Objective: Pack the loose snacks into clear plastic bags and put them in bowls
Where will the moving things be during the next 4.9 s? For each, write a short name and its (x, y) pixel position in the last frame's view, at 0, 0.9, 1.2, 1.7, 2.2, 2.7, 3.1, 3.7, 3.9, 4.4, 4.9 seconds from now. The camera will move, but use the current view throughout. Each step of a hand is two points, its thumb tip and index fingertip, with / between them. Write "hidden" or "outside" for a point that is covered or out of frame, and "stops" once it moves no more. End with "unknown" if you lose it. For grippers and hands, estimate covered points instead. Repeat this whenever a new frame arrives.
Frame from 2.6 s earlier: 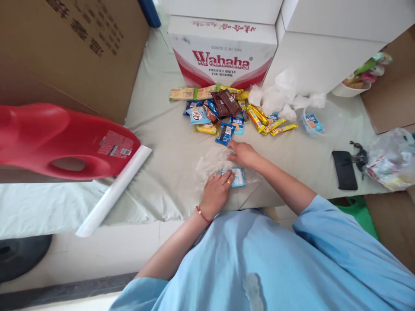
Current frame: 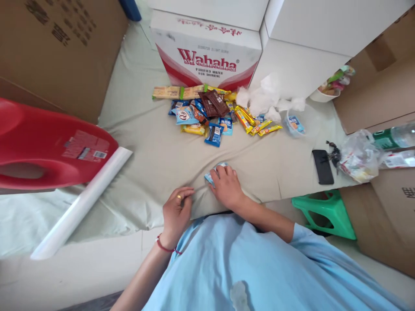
light blue snack packet: (215, 175) (296, 124) stops
clear plastic wrap: (216, 175) (296, 124) stops
clear plastic wrap: hidden hidden hidden (282, 107) (244, 164) (238, 164) (236, 165) (219, 162) (222, 161) (222, 161) (217, 162)
clear plastic wrap: (273, 115) (273, 115) (273, 115) (273, 119) (255, 137) stops
left hand: (187, 196)/(195, 195) (192, 192)/(196, 192) (192, 194)/(196, 193) (188, 195)/(193, 193) (244, 173)/(246, 172) (223, 164)/(219, 167) (226, 171)/(223, 174) (205, 168)/(207, 173) (210, 166)/(207, 168) (214, 171)/(212, 170) (212, 173)/(210, 175)
right hand: (210, 185)/(210, 174) (298, 118)/(300, 121) (306, 107)/(306, 109) (279, 111)/(281, 114) (247, 161)/(246, 162) (254, 166)/(253, 166) (253, 161)/(250, 156) (234, 173)/(229, 173) (238, 178)/(233, 178) (223, 177)/(222, 175) (219, 174)/(220, 177)

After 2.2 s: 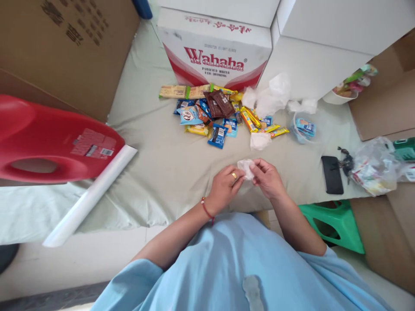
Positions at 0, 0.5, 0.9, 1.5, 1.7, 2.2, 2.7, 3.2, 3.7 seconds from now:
clear plastic wrap: (246, 168) (240, 168) (238, 168) (221, 165) (224, 164) (224, 164) (218, 165) (218, 167) (219, 176)
left hand: (245, 178)/(248, 177) (224, 167)/(220, 169) (227, 175)/(224, 177) (206, 171)/(208, 175) (211, 169)/(208, 170) (215, 174)/(214, 173) (213, 176)/(211, 177) (212, 181)/(212, 183) (208, 179)/(209, 181)
right hand: (249, 166)/(249, 166) (257, 171)/(256, 171) (255, 165)/(254, 160) (235, 177)/(230, 178) (239, 182)/(234, 183) (224, 181)/(223, 179) (220, 178)/(221, 180) (215, 185)/(217, 181) (222, 176)/(226, 178)

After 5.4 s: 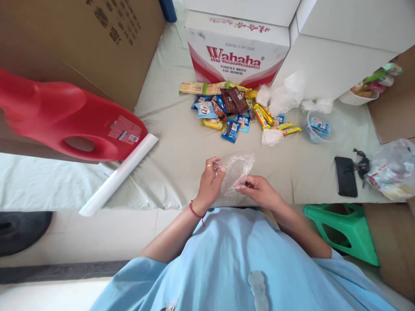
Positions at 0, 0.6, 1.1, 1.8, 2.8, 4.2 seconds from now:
clear plastic wrap: (236, 173) (232, 167) (226, 166) (224, 174) (228, 175) (228, 175)
dark blue snack packet: (231, 130) (231, 130) (231, 130) (231, 130) (231, 134) (222, 172)
left hand: (225, 169)/(222, 161) (204, 158)/(199, 163) (208, 155)/(215, 170) (173, 146)/(165, 143) (209, 173)/(213, 160) (209, 176)/(209, 161)
right hand: (234, 188)/(237, 190) (259, 178)/(262, 184) (233, 177)/(232, 169) (251, 145)/(252, 149) (237, 131)/(228, 130) (224, 111)/(221, 111)

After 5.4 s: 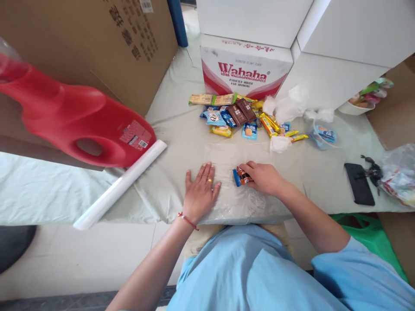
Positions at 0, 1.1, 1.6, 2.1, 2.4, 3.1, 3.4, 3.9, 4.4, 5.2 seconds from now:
clear plastic wrap: (239, 183) (239, 183) (239, 183) (239, 183) (239, 183) (237, 180) (238, 170) (238, 166) (238, 164) (241, 173)
dark blue snack packet: (238, 178) (238, 178) (238, 178) (238, 178) (238, 178) (238, 178) (238, 178) (238, 178) (242, 177) (229, 174)
brown and orange snack packet: (244, 175) (234, 174) (233, 174) (239, 175) (241, 173) (241, 173) (241, 173) (241, 173) (245, 171) (237, 170)
left hand: (219, 182)/(215, 164) (216, 181)/(213, 165) (215, 183)/(214, 167) (202, 199)/(215, 181) (203, 211)/(213, 198) (216, 197)/(223, 194) (210, 172)/(206, 182) (188, 178)/(192, 172) (236, 177)/(243, 168) (213, 158)/(210, 162)
right hand: (249, 181)/(240, 168) (239, 180)/(232, 169) (239, 177)/(234, 171) (244, 188)/(238, 173) (259, 211)/(254, 202) (258, 170)/(256, 173) (256, 161)/(258, 166) (250, 148)/(247, 142) (238, 149)/(237, 149) (237, 181)/(227, 178)

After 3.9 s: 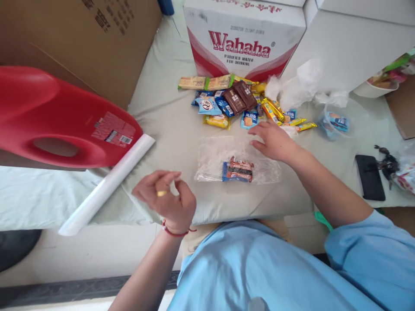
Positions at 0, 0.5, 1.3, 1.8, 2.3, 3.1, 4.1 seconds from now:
clear plastic wrap: (237, 162) (237, 161) (241, 171) (251, 168) (248, 168) (237, 162) (383, 109)
dark blue snack packet: (230, 175) (240, 176) (227, 173) hidden hidden (230, 166) (385, 109)
brown and orange snack packet: (240, 169) (244, 168) (235, 167) (241, 164) (238, 165) (235, 158) (363, 114)
left hand: (177, 181)/(181, 175) (234, 175)/(242, 165) (208, 155)/(205, 159) (241, 169)/(245, 170) (241, 177)/(245, 170) (204, 185)/(208, 185) (216, 185)/(216, 182)
right hand: (250, 142)/(247, 135) (236, 143)/(236, 143) (235, 179)/(224, 176) (239, 191)/(229, 182) (262, 166)/(262, 166) (224, 176)/(221, 162) (388, 104)/(383, 95)

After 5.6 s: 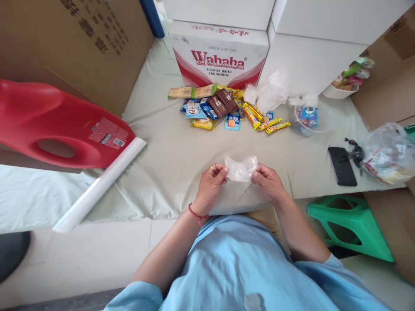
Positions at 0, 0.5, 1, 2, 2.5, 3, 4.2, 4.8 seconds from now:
clear plastic wrap: (241, 169) (242, 171) (232, 167) (224, 175) (228, 165) (228, 156) (227, 170) (240, 163)
left hand: (230, 167)/(226, 172) (221, 177)/(216, 165) (221, 165)/(223, 167) (202, 155)/(205, 162) (206, 165)/(206, 165) (200, 150)/(198, 157) (211, 167)/(214, 157) (207, 176)/(208, 155)
right hand: (251, 173)/(254, 178) (262, 160)/(263, 166) (241, 169)/(244, 169) (243, 163)/(247, 164) (250, 155)/(252, 156) (257, 134)/(258, 131) (244, 151)/(248, 143) (268, 154)/(270, 150)

